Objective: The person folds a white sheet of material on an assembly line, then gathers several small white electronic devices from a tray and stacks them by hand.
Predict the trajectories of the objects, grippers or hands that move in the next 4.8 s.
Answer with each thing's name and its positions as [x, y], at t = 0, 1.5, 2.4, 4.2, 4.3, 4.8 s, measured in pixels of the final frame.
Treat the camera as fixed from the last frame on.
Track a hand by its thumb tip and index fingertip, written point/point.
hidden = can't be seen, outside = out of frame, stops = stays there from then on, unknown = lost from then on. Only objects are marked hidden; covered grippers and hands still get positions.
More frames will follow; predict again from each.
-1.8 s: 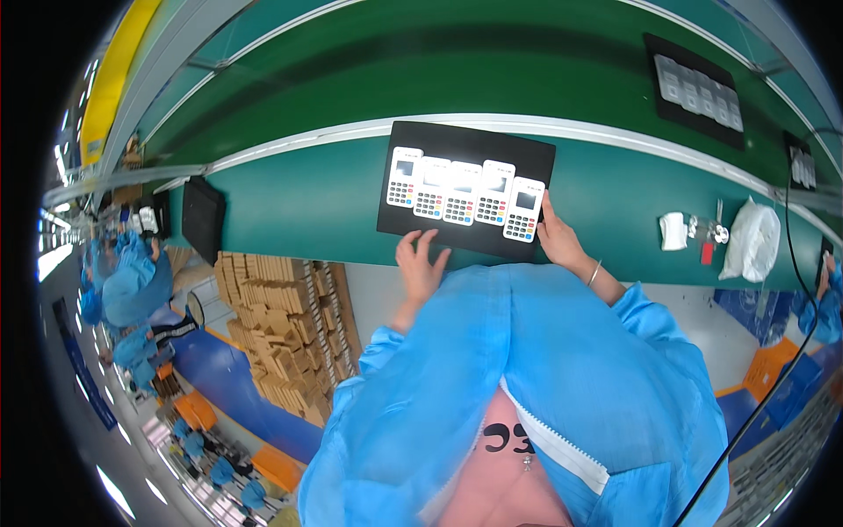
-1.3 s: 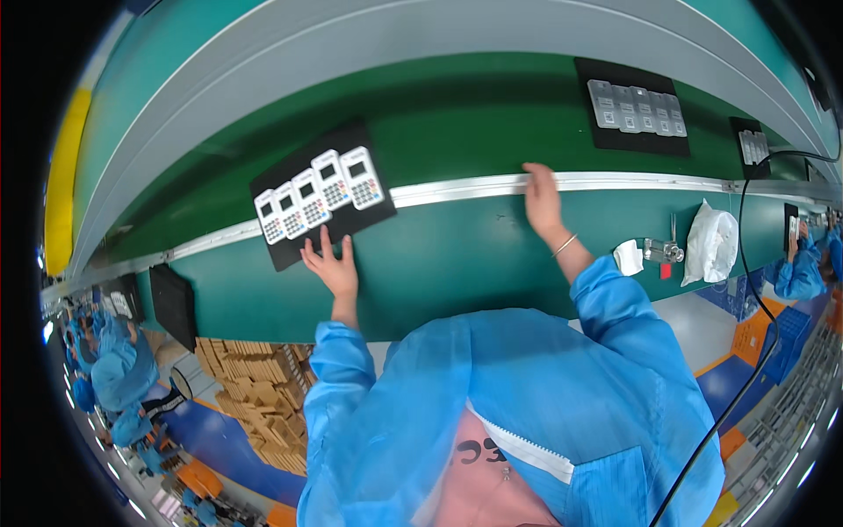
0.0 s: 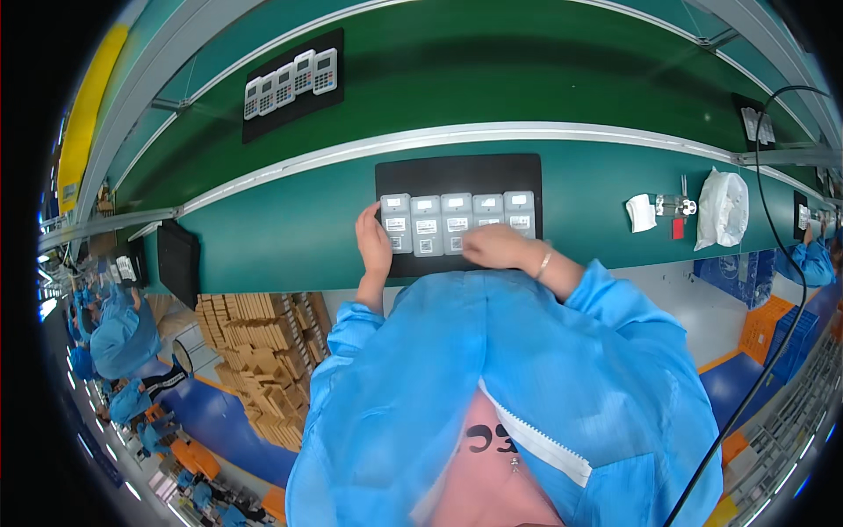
black foam tray: [458, 211] [488, 205] stops
bunch of five white card terminals: [457, 223] [488, 222] [486, 218] [486, 241] [468, 234] [470, 225]
left hand: [377, 222]/[380, 205] [437, 255]/[423, 213] [475, 254]/[458, 208] [463, 234]/[460, 204] [426, 228]/[428, 202] [431, 216]/[432, 197]
right hand: [467, 256]/[471, 255] [576, 218]/[575, 196] [499, 256]/[507, 211] [492, 258]/[505, 210] [476, 260]/[465, 215] [493, 258]/[490, 192]

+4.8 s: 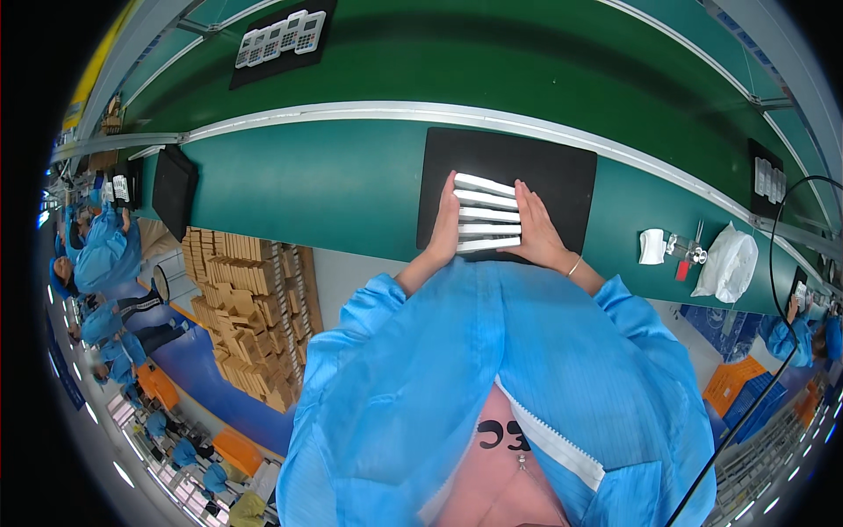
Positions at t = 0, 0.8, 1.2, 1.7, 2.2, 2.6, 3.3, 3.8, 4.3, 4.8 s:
black foam tray: [507, 194] [507, 194] [507, 194] [507, 194] [507, 194] [507, 194] [497, 194] [404, 137] [389, 49] [373, 34]
bunch of five white card terminals: [486, 213] [462, 203] [471, 186] [505, 200] [506, 198] [508, 199] [496, 197] [398, 137] [385, 44] [371, 30]
left hand: [449, 194]/[453, 174] [450, 236]/[431, 175] [473, 224]/[435, 175] [474, 199]/[444, 173] [479, 234]/[493, 208] [483, 242]/[491, 210] [432, 210]/[420, 189] [406, 185]/[381, 165] [391, 85]/[368, 70] [436, 207]/[436, 179]
right hand: [500, 250]/[515, 185] [513, 213]/[530, 169] [511, 242]/[528, 209] [543, 239]/[544, 226] [514, 244]/[512, 219] [519, 249]/[515, 219] [564, 247]/[572, 215] [497, 211]/[494, 178] [516, 235]/[513, 225] [506, 210]/[506, 206]

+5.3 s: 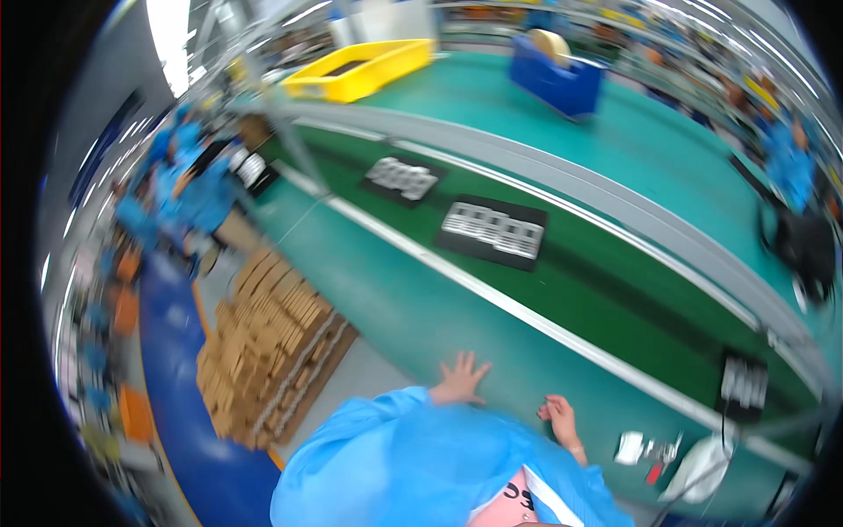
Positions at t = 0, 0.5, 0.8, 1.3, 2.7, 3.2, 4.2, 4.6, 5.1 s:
black foam tray: [743, 386] [743, 386] [743, 386] [743, 386] [743, 386] [743, 386] [743, 386] [743, 386] [722, 358]
bunch of five white card terminals: [744, 383] [744, 383] [744, 383] [744, 383] [744, 383] [744, 383] [744, 383] [744, 383] [727, 358]
right hand: [548, 403]/[545, 398] [550, 426]/[573, 384] [550, 427]/[574, 384] [554, 428]/[575, 385] [551, 435]/[576, 386] unknown

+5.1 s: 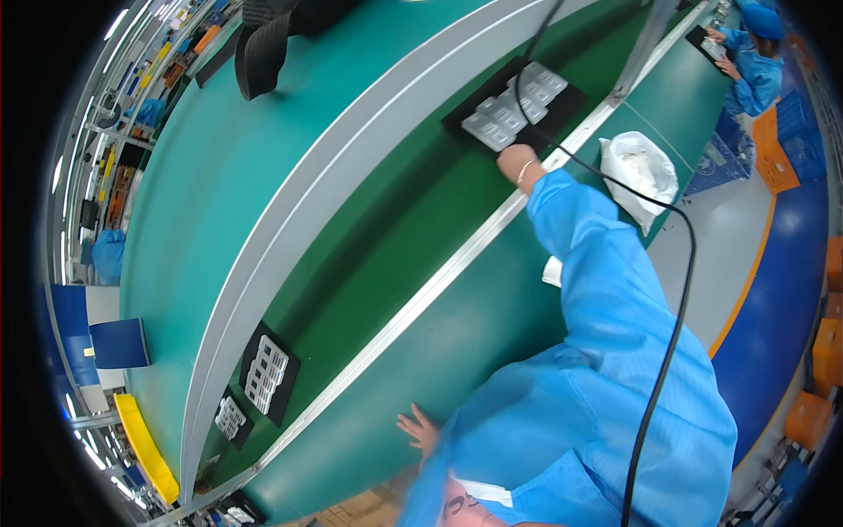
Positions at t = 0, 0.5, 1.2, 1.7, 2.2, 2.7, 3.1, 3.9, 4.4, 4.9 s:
black foam tray: [514, 108] [455, 258] [447, 362] stops
bunch of five white card terminals: [515, 105] [453, 265] [411, 394] [412, 379] [415, 376] [428, 390] [431, 388] [418, 404] [416, 399] [436, 383]
left hand: [452, 414]/[409, 406] [449, 405]/[409, 393] [427, 407]/[409, 397] [459, 386]/[441, 367] [435, 400]/[400, 388] [440, 408]/[409, 394] [439, 405]/[402, 388] [467, 385]/[430, 366] [452, 383]/[411, 369] [409, 370]/[399, 354]
right hand: [505, 166]/[507, 168] [465, 325]/[464, 318] [514, 334]/[510, 325] [507, 313]/[487, 299] [515, 309]/[492, 295] [526, 315]/[503, 301] [515, 315]/[500, 300] [476, 380]/[454, 352] [441, 353]/[448, 322] [428, 367]/[438, 326]

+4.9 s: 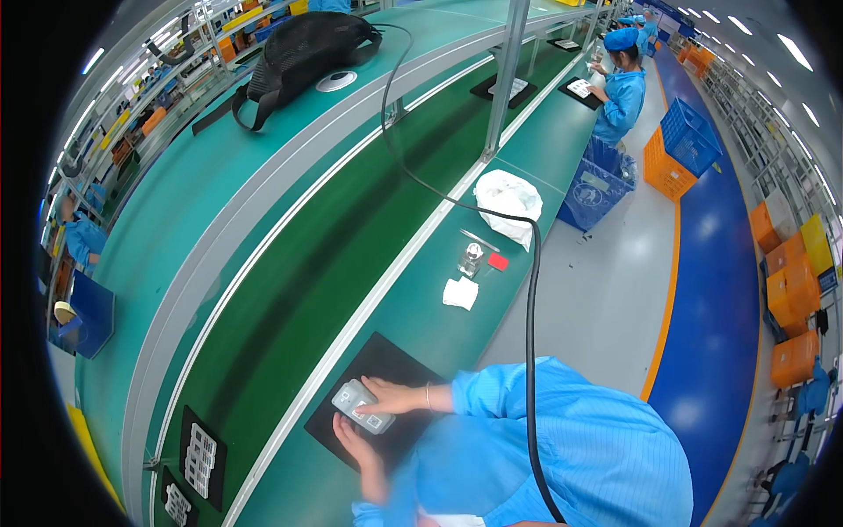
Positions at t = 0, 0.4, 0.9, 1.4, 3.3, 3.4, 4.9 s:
bunch of five white card terminals: [362, 406] [361, 406] [389, 408] [379, 415] [371, 411] [372, 412] [397, 404]
left hand: [344, 419]/[334, 410] [338, 411]/[349, 398] [371, 415]/[355, 398] [356, 425]/[344, 407] [396, 423]/[348, 404] [398, 423]/[351, 405] [427, 419]/[387, 396]
right hand: [360, 411]/[366, 379] [363, 424]/[354, 390] [405, 414]/[381, 378] [402, 420]/[367, 386] [346, 388]/[336, 381] [351, 391]/[341, 384] [365, 376]/[347, 367]

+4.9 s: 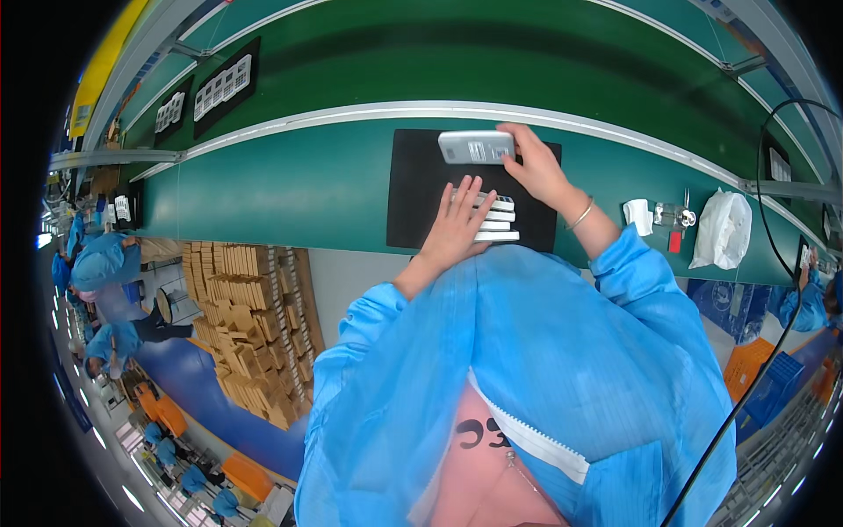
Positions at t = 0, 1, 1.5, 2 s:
bunch of five white card terminals: [491, 208] [425, 205] [403, 215] [418, 205]
left hand: [487, 245]/[494, 194] [434, 238]/[404, 173] [405, 250]/[365, 205] [434, 238]/[376, 204]
right hand: [502, 158]/[500, 134] [440, 235]/[433, 161] [454, 187]/[459, 165] [442, 210]/[457, 204]

